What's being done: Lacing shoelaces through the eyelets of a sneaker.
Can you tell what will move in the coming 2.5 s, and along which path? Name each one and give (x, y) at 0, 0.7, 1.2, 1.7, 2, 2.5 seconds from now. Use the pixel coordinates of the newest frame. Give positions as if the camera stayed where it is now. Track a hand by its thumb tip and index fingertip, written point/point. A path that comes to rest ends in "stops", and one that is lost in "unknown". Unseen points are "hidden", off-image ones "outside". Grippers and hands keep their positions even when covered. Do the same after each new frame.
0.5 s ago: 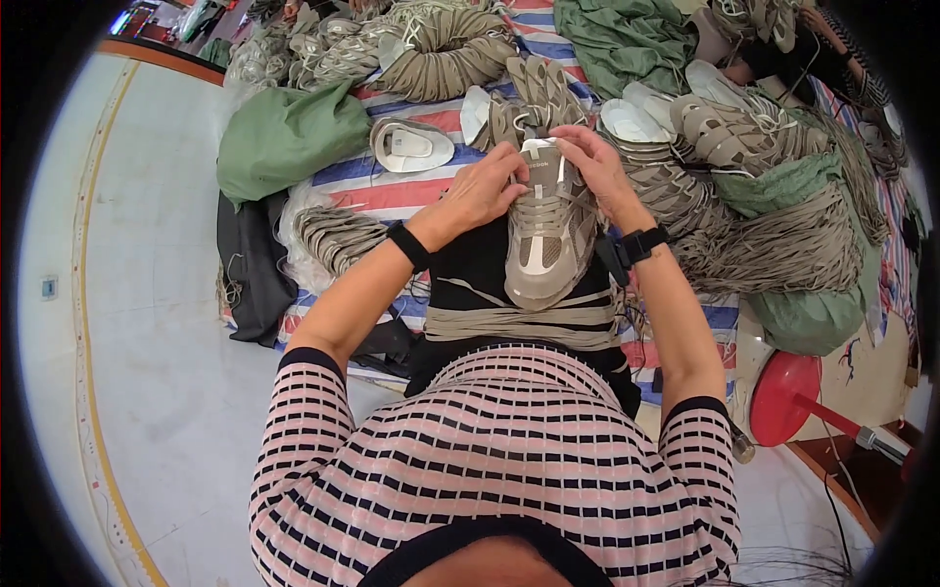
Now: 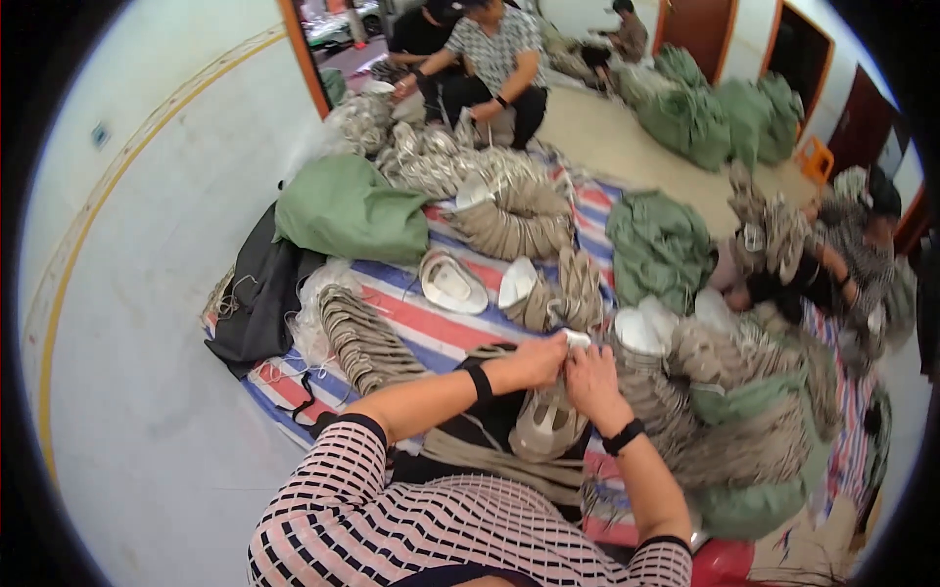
beige shoelace: (555, 393) (611, 372) (573, 385) (557, 392) stops
left hand: (554, 364)/(558, 354) (528, 349)/(534, 342) (542, 368)/(549, 359) (552, 368)/(552, 359) stops
right hand: (569, 371)/(571, 367) (762, 412)/(766, 392) (624, 380)/(625, 367) (569, 369)/(572, 365) stops

